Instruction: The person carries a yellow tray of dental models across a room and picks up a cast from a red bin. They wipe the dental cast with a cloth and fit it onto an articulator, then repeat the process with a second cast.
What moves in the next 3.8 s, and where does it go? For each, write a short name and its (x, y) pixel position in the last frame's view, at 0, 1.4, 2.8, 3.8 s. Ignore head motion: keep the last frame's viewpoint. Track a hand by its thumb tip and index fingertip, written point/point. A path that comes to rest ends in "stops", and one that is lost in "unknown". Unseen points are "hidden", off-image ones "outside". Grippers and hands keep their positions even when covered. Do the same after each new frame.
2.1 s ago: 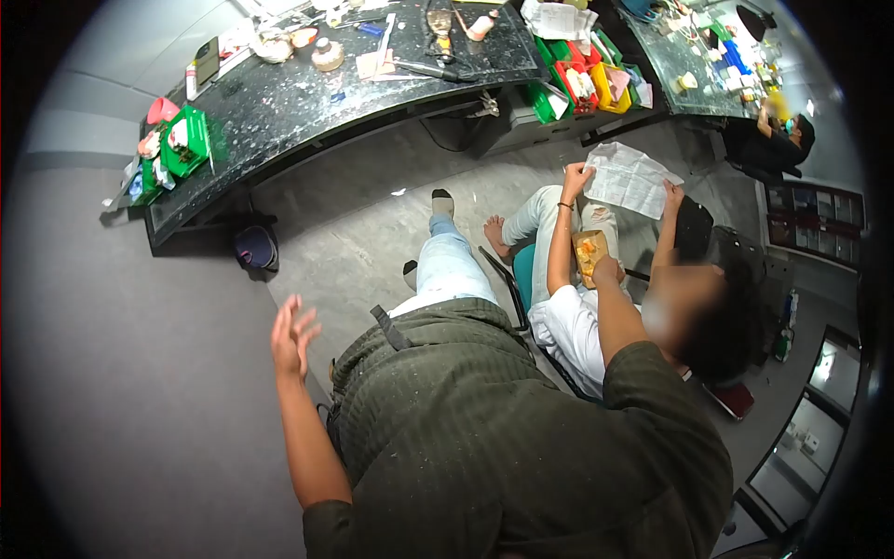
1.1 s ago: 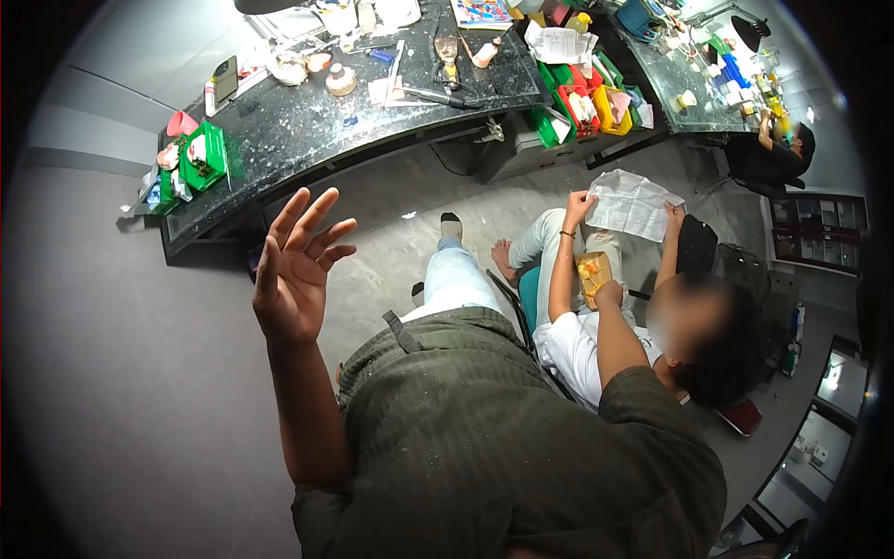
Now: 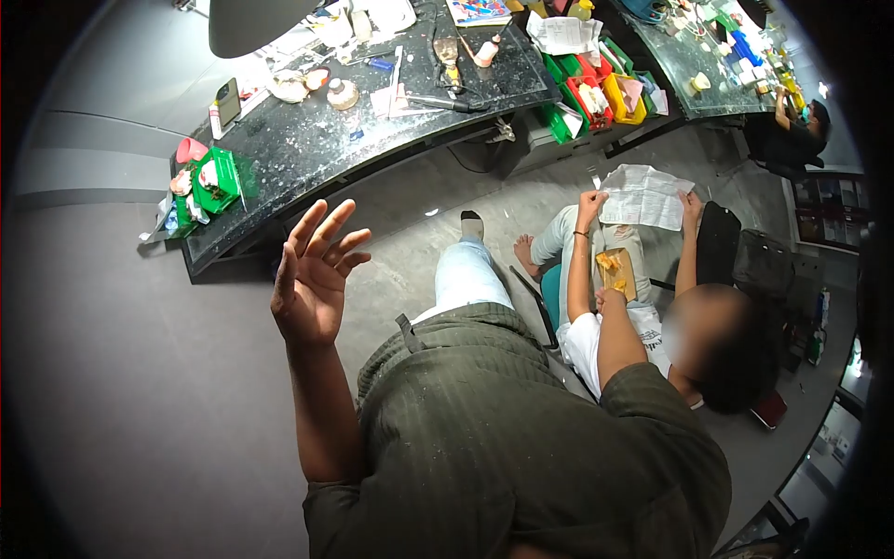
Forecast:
thin wooden skewer: (605, 279) (617, 261) outside hidden
small yellow snack piece: (605, 261) (626, 245) hidden hidden
left hand: (281, 247)/(320, 202) (303, 244)/(343, 201) (200, 299)/(223, 235) (230, 211)/(265, 163)
right hand: (602, 289)/(599, 287) (607, 270)/(605, 264) outside (558, 271)/(550, 269)

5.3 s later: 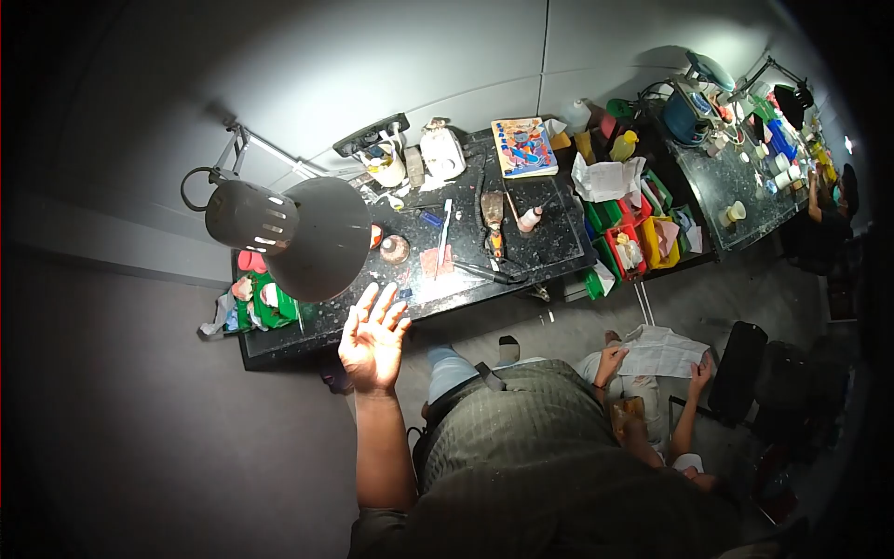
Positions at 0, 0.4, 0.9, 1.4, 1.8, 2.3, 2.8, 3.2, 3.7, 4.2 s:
left hand: (347, 313)/(372, 285) (364, 294)/(387, 268) (376, 285)/(399, 260) (387, 290)/(411, 265) (390, 294)/(416, 270) (394, 304)/(418, 279) (392, 309)/(416, 283) (395, 316)/(417, 290) (395, 324)/(416, 299) (394, 313)/(421, 291)
right hand: (620, 413)/(627, 425) (639, 395)/(648, 392) (677, 383)/(688, 377) (673, 382)/(683, 382) (630, 424)/(639, 429) (644, 429)/(642, 432) (639, 424)/(645, 425) (639, 424)/(641, 426) (634, 424)/(641, 422) (643, 419)/(646, 421)

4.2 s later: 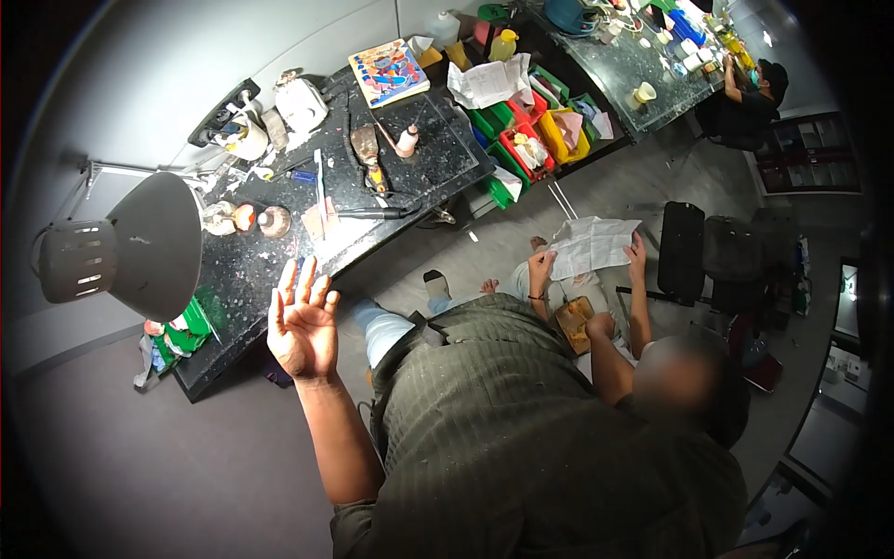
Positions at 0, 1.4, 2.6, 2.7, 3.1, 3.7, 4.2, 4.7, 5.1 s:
left hand: (271, 296)/(292, 260) (263, 282)/(282, 248) (251, 270)/(277, 233) (252, 267)/(278, 232) (265, 247)/(290, 220) (283, 234)/(301, 218) (264, 226)/(278, 215) (264, 214)/(284, 205) (273, 217)/(291, 211)
right hand: (596, 319)/(599, 320) (753, 464)/(704, 279) (555, 168)/(540, 145) (542, 163)/(526, 142) (534, 147)/(514, 132) (567, 274)/(565, 257) (571, 329)/(574, 326) (595, 325)/(593, 326) (582, 317)/(582, 322)

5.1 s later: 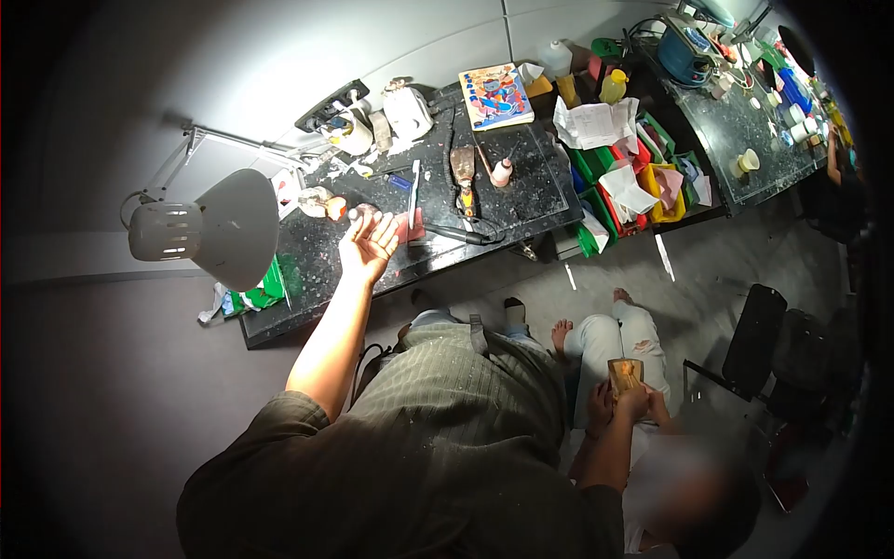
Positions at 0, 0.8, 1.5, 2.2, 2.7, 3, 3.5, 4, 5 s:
thin wooden skewer: (630, 379) (627, 387) (616, 405) (608, 418) (605, 426) (567, 468) (364, 516) (321, 518) (607, 383)
orange-yellow snack piece: hidden (630, 368) (622, 389) (626, 403) (634, 416) (598, 479) (328, 544) hidden hidden
left hand: (359, 217)/(377, 215) (319, 213)/(354, 195) (324, 211)/(357, 193) (330, 201)/(365, 188) (352, 207)/(371, 192) (348, 205)/(361, 194) (336, 198)/(366, 184) (340, 203)/(372, 190) (347, 221)/(375, 216)
right hand: (633, 386)/(632, 391) (622, 395)/(622, 396) (608, 409)/(606, 412) (591, 430)/(596, 423) (586, 436)/(594, 425) (545, 462)/(549, 448) (369, 481)/(373, 464) (336, 483)/(317, 479) (608, 403)/(611, 400)

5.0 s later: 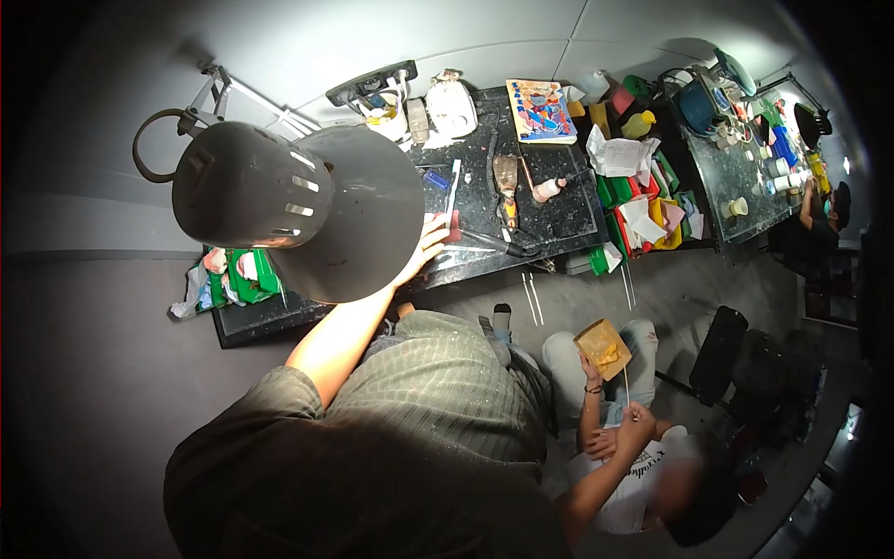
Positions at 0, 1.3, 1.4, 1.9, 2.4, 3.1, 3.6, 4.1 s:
thin wooden skewer: (627, 389) (609, 349) hidden hidden hidden hidden hidden hidden
left hand: (396, 215)/(432, 214) (400, 222)/(428, 211) (398, 225)/(424, 214) (404, 221)/(433, 212) (391, 234)/(414, 219) (379, 239)/(395, 221) (395, 250)/(398, 227) (436, 272)/(411, 229)
right hand: (628, 405)/(630, 403) (603, 348)/(606, 340) (613, 333)/(615, 326) (722, 369)/(722, 344) (606, 396)/(607, 387) (600, 413)/(598, 405) (600, 413)/(598, 405) (719, 374)/(716, 340)

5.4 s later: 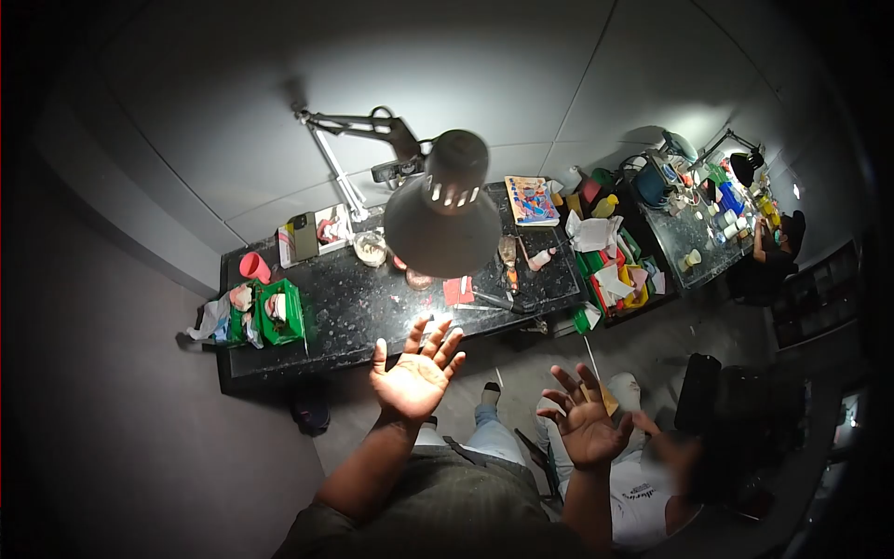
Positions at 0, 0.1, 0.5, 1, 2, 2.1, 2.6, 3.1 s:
left hand: (376, 338)/(423, 314) (372, 347)/(421, 325) (336, 385)/(383, 359) (432, 501)/(477, 477) outside outside outside outside
right hand: (635, 412)/(582, 364) (630, 435)/(577, 382) (626, 468)/(577, 412) (666, 541)/(630, 500) outside outside outside unknown

